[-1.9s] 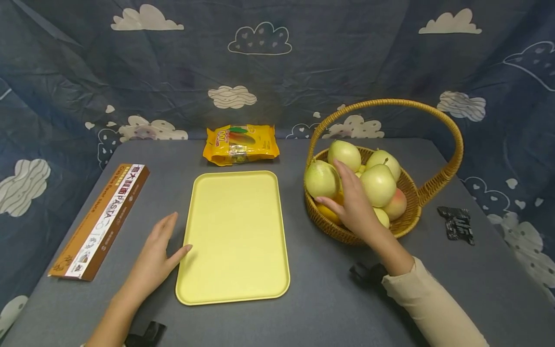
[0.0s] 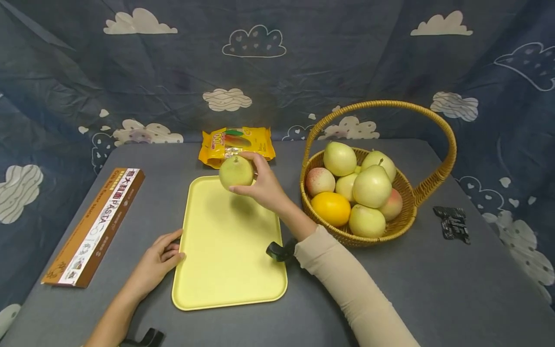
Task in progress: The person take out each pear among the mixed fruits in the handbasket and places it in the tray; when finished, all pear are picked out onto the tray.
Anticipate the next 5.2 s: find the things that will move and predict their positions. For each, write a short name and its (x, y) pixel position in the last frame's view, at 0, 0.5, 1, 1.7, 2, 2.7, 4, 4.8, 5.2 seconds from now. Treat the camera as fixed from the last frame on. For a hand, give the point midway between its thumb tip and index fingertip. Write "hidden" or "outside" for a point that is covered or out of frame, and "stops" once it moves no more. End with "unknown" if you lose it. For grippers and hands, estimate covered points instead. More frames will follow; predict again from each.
pale green pear: (236, 173) (225, 184) stops
pale green pear: (372, 186) (372, 186) (372, 186) (372, 186) (372, 186) (372, 186) (368, 189) (271, 176) (250, 176)
right hand: (243, 171) (233, 180) (231, 177) (265, 169) (312, 168) (374, 174) (374, 181) (280, 171) (257, 172)

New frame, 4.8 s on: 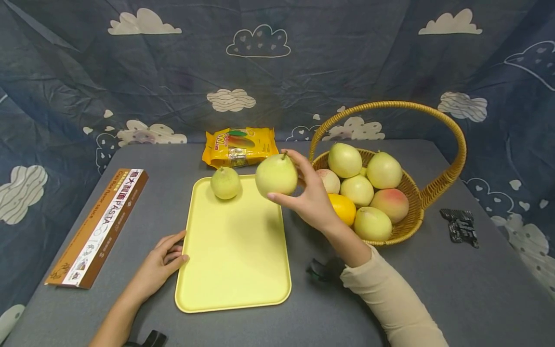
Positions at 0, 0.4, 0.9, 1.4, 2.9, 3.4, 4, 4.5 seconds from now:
pale green pear: (276, 177) (254, 178) stops
right hand: (285, 173) (261, 173) (260, 178) (260, 174) (345, 148) (347, 151) (348, 154) (352, 155)

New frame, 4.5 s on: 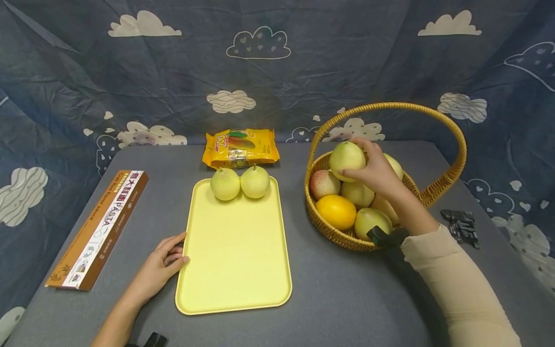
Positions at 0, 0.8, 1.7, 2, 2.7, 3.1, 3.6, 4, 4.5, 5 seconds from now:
pale green pear: (348, 161) (274, 186) (231, 213) stops
right hand: (352, 156) (282, 184) (238, 210) (234, 212) (269, 198) (335, 180) (378, 166) (388, 165) stops

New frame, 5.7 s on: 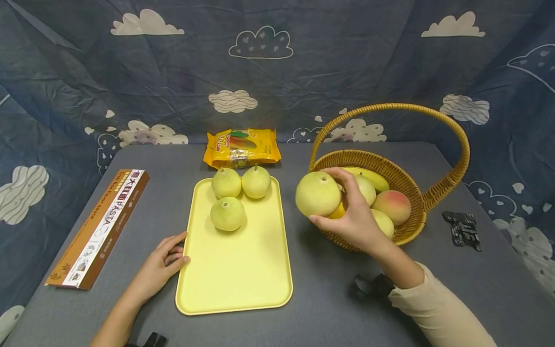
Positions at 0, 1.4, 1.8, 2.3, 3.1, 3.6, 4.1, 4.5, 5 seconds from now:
pale green pear: (318, 195) (262, 211) stops
pale green pear: (378, 225) (378, 225) (378, 225) (378, 225) (373, 225) (373, 224) (364, 212) (308, 230) (253, 256)
right hand: (325, 193) (269, 209) (294, 202) (360, 205) (369, 217) (368, 218) (364, 205) (311, 226) (254, 253)

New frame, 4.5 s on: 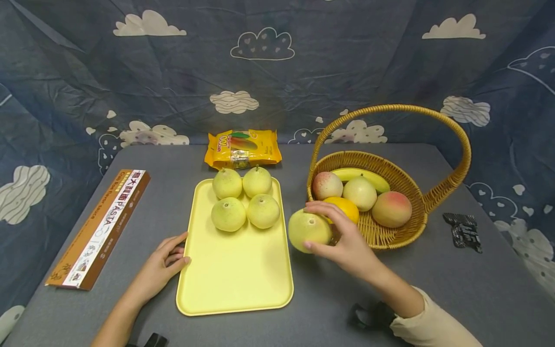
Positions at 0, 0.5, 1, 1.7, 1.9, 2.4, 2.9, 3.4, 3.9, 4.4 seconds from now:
pale green pear: (310, 230) (254, 256) (235, 257) (230, 256) stops
right hand: (312, 227) (256, 254) (237, 252) (257, 242) (293, 226) (361, 182) (366, 179) (364, 181) (363, 183) (367, 179)

